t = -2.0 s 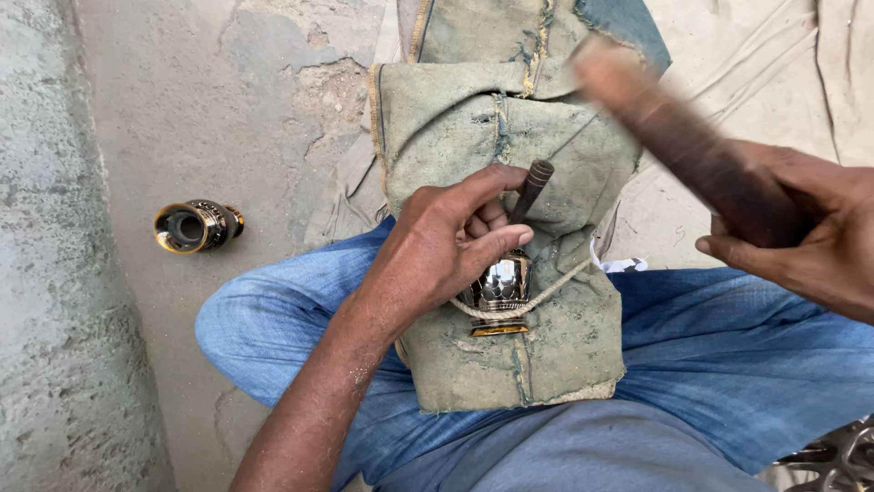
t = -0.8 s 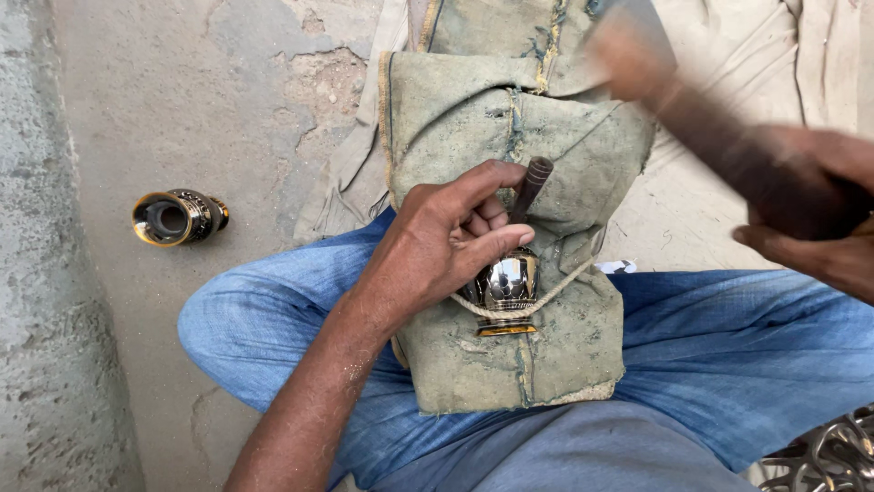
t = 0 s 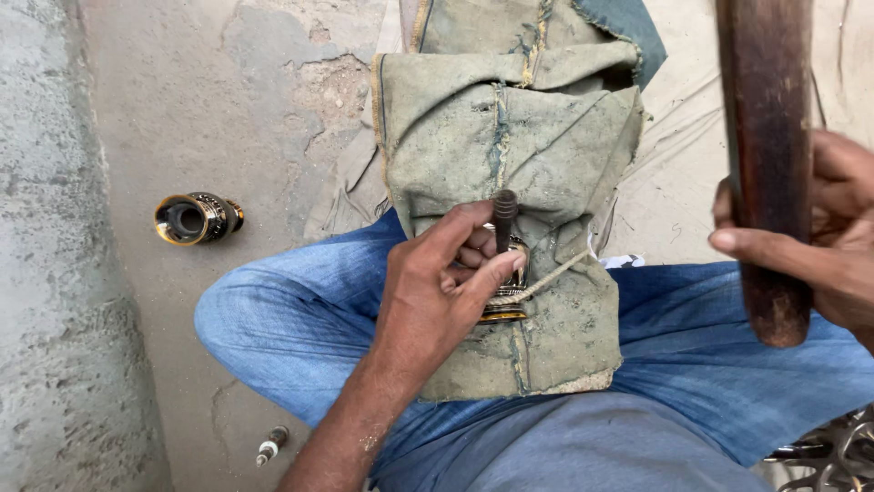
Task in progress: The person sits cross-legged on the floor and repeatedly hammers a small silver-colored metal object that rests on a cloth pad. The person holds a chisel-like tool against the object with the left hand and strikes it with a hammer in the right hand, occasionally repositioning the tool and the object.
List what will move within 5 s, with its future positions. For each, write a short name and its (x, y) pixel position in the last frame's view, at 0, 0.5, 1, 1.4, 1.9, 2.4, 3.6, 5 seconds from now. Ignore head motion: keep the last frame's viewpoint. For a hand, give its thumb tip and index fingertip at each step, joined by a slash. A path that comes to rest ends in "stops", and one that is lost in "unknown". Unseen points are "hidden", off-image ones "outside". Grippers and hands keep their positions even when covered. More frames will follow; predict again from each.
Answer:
dark wooden mallet stick: (769, 150) (720, 152) (694, 150) (664, 196) (691, 163) (669, 199) (673, 205) (607, 367)
dark metal chisel: (504, 224) (513, 228) (515, 226) (517, 224) (520, 221) (521, 222) (525, 224) (430, 280)
left hand: (519, 264)/(503, 216) (520, 262)/(505, 209) (520, 264)/(509, 211) (522, 262)/(510, 207) (523, 265)/(512, 208) (524, 263)/(514, 204) (523, 263)/(518, 203) (452, 304)/(439, 265)
right hand: (721, 232)/(740, 169) (699, 253)/(705, 175) (714, 248)/(689, 169) (714, 247)/(692, 171) (715, 247)/(691, 168) (719, 254)/(699, 176) (724, 257)/(705, 178) (625, 392)/(629, 344)

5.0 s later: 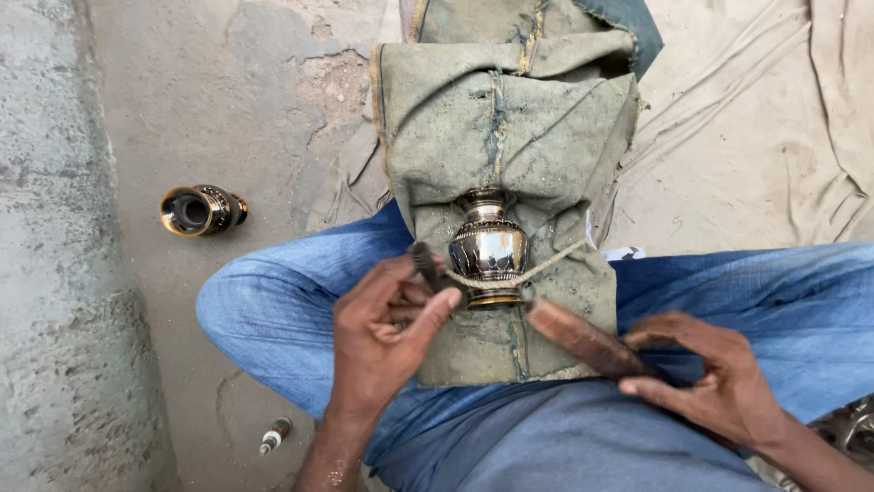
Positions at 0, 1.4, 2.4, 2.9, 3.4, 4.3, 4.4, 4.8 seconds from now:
dark wooden mallet stick: (608, 358) (730, 210) (681, 156) (683, 167) (707, 142) (690, 180) (718, 137) (687, 177)
dark metal chisel: (430, 271) (520, 202) (535, 188) stops
left hand: (452, 294)/(439, 255) (519, 248)/(510, 184) (529, 233)/(529, 170) (525, 234)/(524, 173) (526, 234)/(530, 176) stops
right hand: (626, 382)/(630, 335) (692, 341)/(689, 255) (721, 218)/(707, 140) (741, 214)/(715, 137) (737, 228)/(719, 149) (744, 230)/(729, 161) (740, 224)/(739, 155) (729, 218)/(725, 166)

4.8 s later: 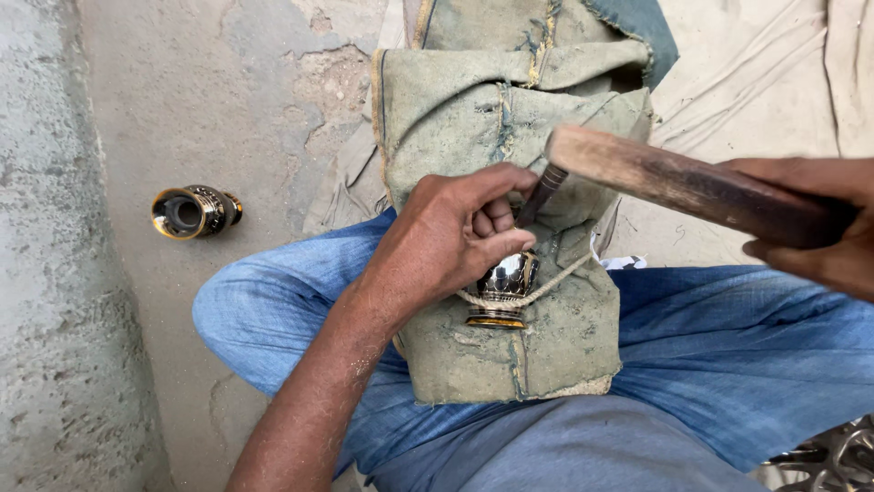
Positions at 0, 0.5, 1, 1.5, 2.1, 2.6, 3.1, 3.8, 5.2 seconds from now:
dark wooden mallet stick: (694, 189) (835, 162) (734, 137) (707, 171) (715, 164) (700, 176) (718, 183) (728, 185) (740, 137)
dark metal chisel: (538, 197) (533, 185) (547, 190) (544, 189) (552, 189) (552, 188) (557, 189) (560, 187) (549, 184)
left hand: (529, 246)/(536, 186) (533, 235)/(534, 172) (538, 234)/(544, 177) (536, 235)/(546, 176) (540, 237)/(549, 178) (544, 237)/(552, 173) (547, 238)/(558, 175) (547, 238)/(558, 169) (540, 233)/(547, 167)
right hand: (736, 232)/(733, 179) (760, 219)/(792, 185) (731, 240)/(728, 149) (745, 242)/(719, 158) (742, 250)/(723, 166) (751, 237)/(746, 160) (755, 236)/(745, 167) (754, 245)/(748, 160) (757, 220)/(750, 156)

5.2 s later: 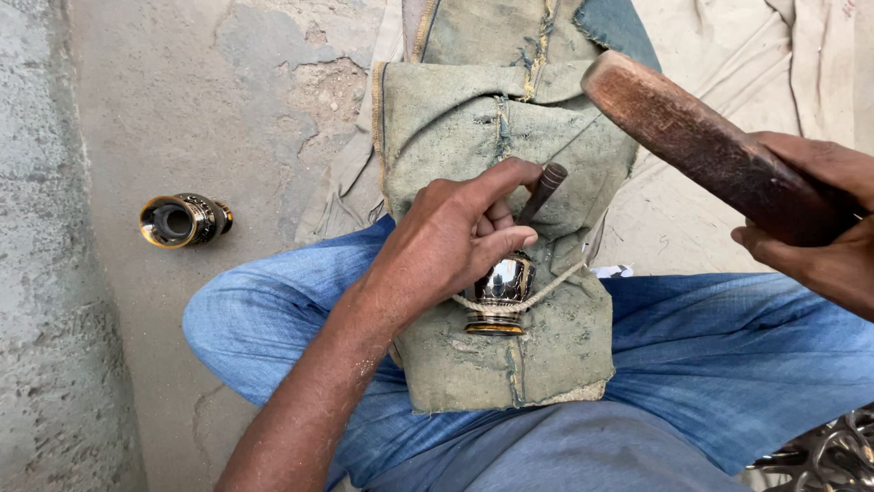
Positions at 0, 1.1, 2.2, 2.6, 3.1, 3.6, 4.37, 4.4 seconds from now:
dark wooden mallet stick: (717, 153) (791, 129) (680, 183) (701, 163) (681, 183) (699, 168) (836, 146) (838, 197)
dark metal chisel: (539, 195) (536, 199) (539, 198) (534, 195) (535, 195) (538, 194) (500, 184) (479, 176)
left hand: (531, 242)/(537, 179) (526, 243)/(534, 176) (528, 245)/(534, 186) (528, 242)/(529, 184) (526, 244)/(531, 188) (529, 243)/(533, 185) (510, 230)/(501, 172) (498, 225)/(483, 168)
right hand: (734, 230)/(726, 170) (736, 229)/(726, 182) (731, 245)/(709, 173) (730, 235)/(717, 155) (733, 243)/(717, 164) (745, 236)/(747, 179) (727, 274)/(750, 241) (715, 280)/(742, 249)

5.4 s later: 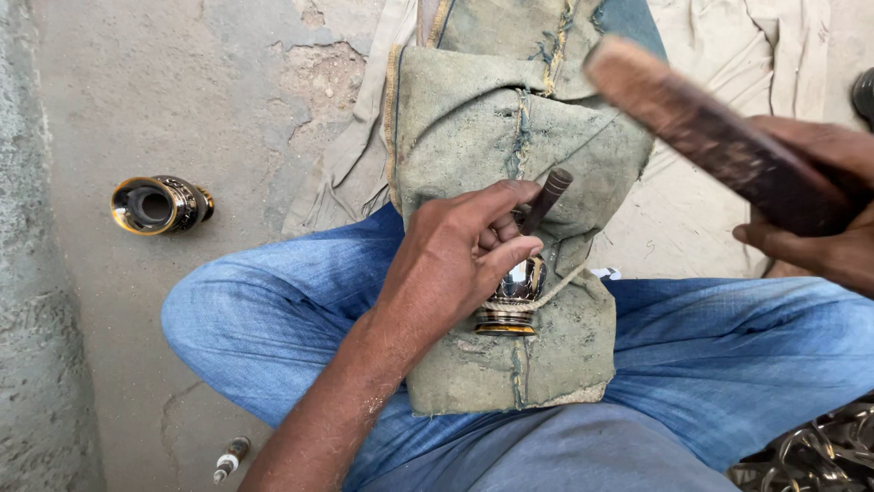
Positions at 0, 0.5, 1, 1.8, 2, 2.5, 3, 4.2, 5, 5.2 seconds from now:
dark wooden mallet stick: (724, 141) (712, 141) (820, 123) (818, 249) (730, 292) (545, 207) (582, 221) (740, 175) (630, 142) (631, 149)
dark metal chisel: (544, 204) (541, 205) (545, 208) (458, 202) (332, 254) (475, 296) (449, 283) (496, 205) (493, 201) (491, 199)
left hand: (536, 252)/(536, 189) (535, 252)/(536, 194) (538, 255)/(540, 196) (473, 257)/(453, 201) (339, 277)/(328, 239) (465, 329)/(459, 289) (458, 317)/(451, 283) (509, 245)/(497, 193) (503, 243)/(482, 184) (501, 242)/(482, 185)
right hand: (740, 231)/(738, 165) (730, 235)/(725, 184) (761, 228)/(769, 182) (713, 279)/(741, 248) (600, 305)/(653, 267) (543, 320)/(536, 251) (549, 338)/(557, 267) (663, 274)/(685, 234) (697, 191)/(668, 127) (693, 190)/(660, 130)

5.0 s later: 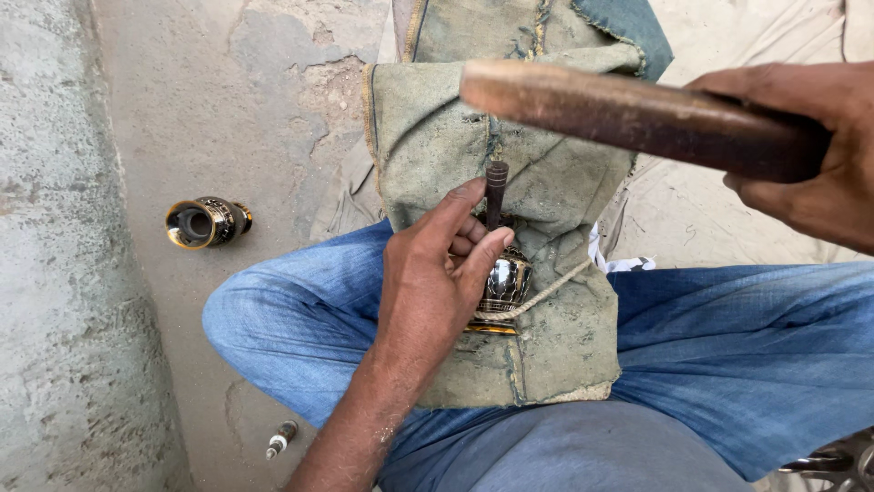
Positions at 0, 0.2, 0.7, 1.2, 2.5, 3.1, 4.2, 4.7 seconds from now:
dark wooden mallet stick: (649, 120) (652, 127) (790, 73) (714, 91) (746, 170) (785, 142) outside (763, 189)
dark metal chisel: (494, 197) (493, 196) (490, 197) (498, 198) (544, 202) (552, 205) (461, 187) (378, 256)
left hand: (507, 239)/(483, 181) (505, 238)/(483, 182) (504, 237)/(481, 180) (508, 240)/(489, 180) (530, 253)/(542, 188) (536, 257)/(555, 187) (467, 231)/(461, 180) (402, 274)/(385, 246)
right hand: (731, 167)/(689, 99) (727, 166)/(682, 103) (717, 156)/(686, 86) (728, 184)/(707, 96) (745, 275)/(753, 228) (756, 278)/(776, 235) (739, 306)/(771, 269) (629, 286)/(654, 249)

